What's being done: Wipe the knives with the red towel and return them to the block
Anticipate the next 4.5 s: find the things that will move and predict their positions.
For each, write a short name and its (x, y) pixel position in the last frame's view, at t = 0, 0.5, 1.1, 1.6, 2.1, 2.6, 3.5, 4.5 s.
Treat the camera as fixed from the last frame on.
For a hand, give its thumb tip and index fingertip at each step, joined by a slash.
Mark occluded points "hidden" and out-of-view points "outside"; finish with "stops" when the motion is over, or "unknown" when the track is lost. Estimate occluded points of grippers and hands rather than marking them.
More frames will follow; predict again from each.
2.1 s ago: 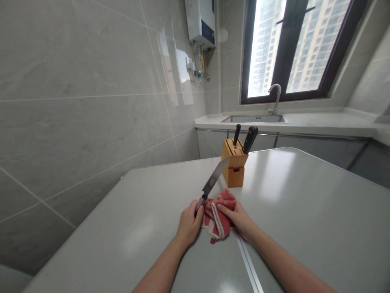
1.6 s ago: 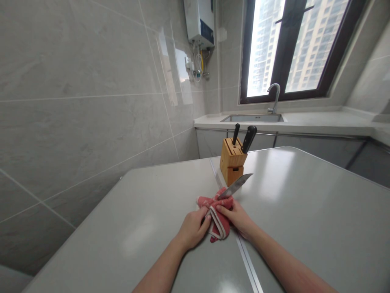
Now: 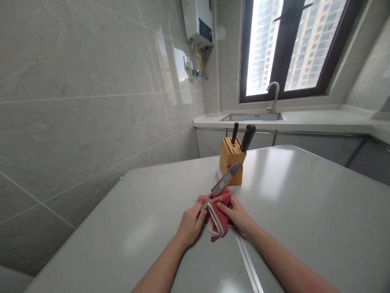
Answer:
large knife with black and steel handle: (220, 186) (229, 193) (232, 191) (224, 188) (235, 193) (235, 193) (235, 195) (226, 188)
left hand: (206, 210)/(210, 210) (212, 216)/(212, 216) (206, 209)/(211, 207) (199, 205)/(201, 213) (207, 208)/(209, 218) (202, 203)/(208, 223) (210, 212)/(206, 215) (217, 219)/(214, 221)
right hand: (218, 202)/(216, 196) (220, 200)/(218, 198) (222, 196)/(220, 193) (219, 199)/(217, 197) (213, 212)/(213, 208) (214, 208)/(211, 211) (216, 205)/(214, 203) (218, 202)/(214, 206)

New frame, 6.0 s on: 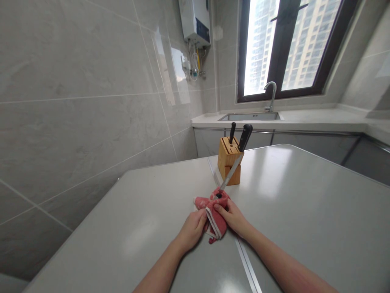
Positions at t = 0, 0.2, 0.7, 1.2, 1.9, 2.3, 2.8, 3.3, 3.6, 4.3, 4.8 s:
large knife with black and steel handle: (224, 186) (223, 185) (222, 187) (223, 186) (198, 168) (207, 136) (218, 136) (224, 134) (230, 132) (229, 144) (229, 143)
left hand: (208, 212)/(209, 226) (210, 213)/(212, 223) (216, 220)/(214, 220) (206, 209)/(210, 215) (178, 188)/(180, 198) (189, 133)/(184, 148) (208, 122)/(202, 137) (223, 109)/(210, 127) (248, 105)/(222, 119) (241, 137)/(224, 142) (239, 134)/(227, 133)
right hand: (214, 203)/(212, 203) (215, 202)/(212, 204) (214, 203)/(212, 203) (215, 202)/(213, 203) (212, 208)/(212, 210) (212, 210)/(212, 210) stops

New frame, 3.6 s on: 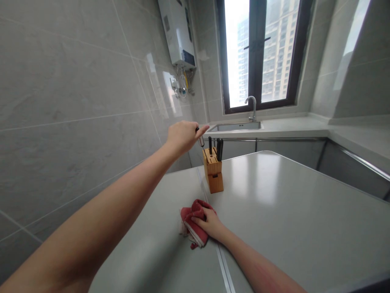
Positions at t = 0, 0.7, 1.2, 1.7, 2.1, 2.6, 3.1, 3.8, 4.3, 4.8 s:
large knife with black and steel handle: (203, 146) (208, 156) stops
small black-handled knife: (210, 146) (210, 146) (210, 146) (211, 147) (207, 132) (172, 150) (180, 197) (193, 207) (196, 210) (196, 210)
left hand: (209, 127)/(194, 136) (214, 150)/(202, 154) (213, 147)/(204, 146) (211, 145)/(213, 139) (205, 121)/(210, 117) (151, 163)/(148, 161) (167, 212)/(163, 214) (182, 219)/(179, 219) (188, 222)/(191, 223) (186, 221)/(190, 223)
right hand: (193, 218)/(193, 218) (192, 219)/(193, 218) (192, 218)/(193, 218) (193, 219)/(194, 218) (193, 219)/(194, 218) (192, 218)/(193, 217) (195, 209)/(193, 211) (199, 204)/(199, 204) (199, 204)/(199, 204) (196, 209)/(196, 205)

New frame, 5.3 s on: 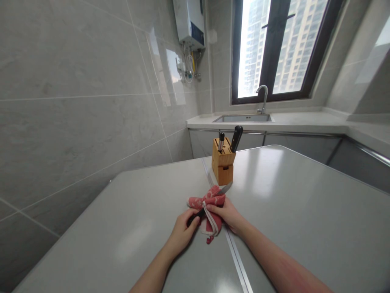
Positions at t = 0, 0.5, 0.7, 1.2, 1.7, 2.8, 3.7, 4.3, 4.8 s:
small black-handled knife: (207, 207) (207, 208) (207, 206) (206, 204) (202, 204) (199, 204) (198, 204) (197, 203) (194, 197)
red towel with white trim: (210, 212) (210, 212) (210, 211) (210, 210) (213, 208) stops
left hand: (200, 216)/(203, 217) (200, 216)/(203, 217) (198, 214)/(201, 215) (193, 211)/(195, 213) (186, 210)/(186, 217) (183, 210)/(184, 216) (183, 209)/(183, 216) (182, 209)/(183, 215) (180, 207)/(182, 211)
right hand: (208, 206)/(207, 201) (210, 200)/(208, 199) (212, 196)/(210, 196) (215, 193)/(212, 193) (219, 190)/(216, 190) (222, 187)/(221, 188) stops

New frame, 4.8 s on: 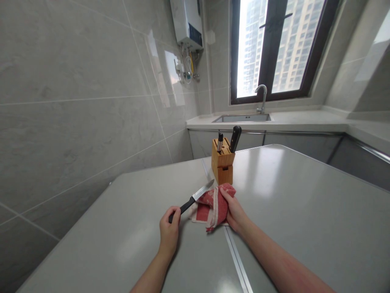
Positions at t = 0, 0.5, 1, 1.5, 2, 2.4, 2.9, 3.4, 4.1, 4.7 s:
small black-handled knife: (193, 199) (194, 196) (202, 203) (204, 207) (205, 211) stops
left hand: (180, 209)/(181, 213) (183, 208)/(185, 210) (190, 212)/(193, 213) (196, 216)/(198, 217) (200, 219)/(204, 220) (201, 221)/(204, 222) stops
right hand: (221, 188)/(219, 189) (218, 191)/(216, 192) (210, 202)/(208, 195) (211, 201)/(211, 197) (209, 204)/(209, 199) stops

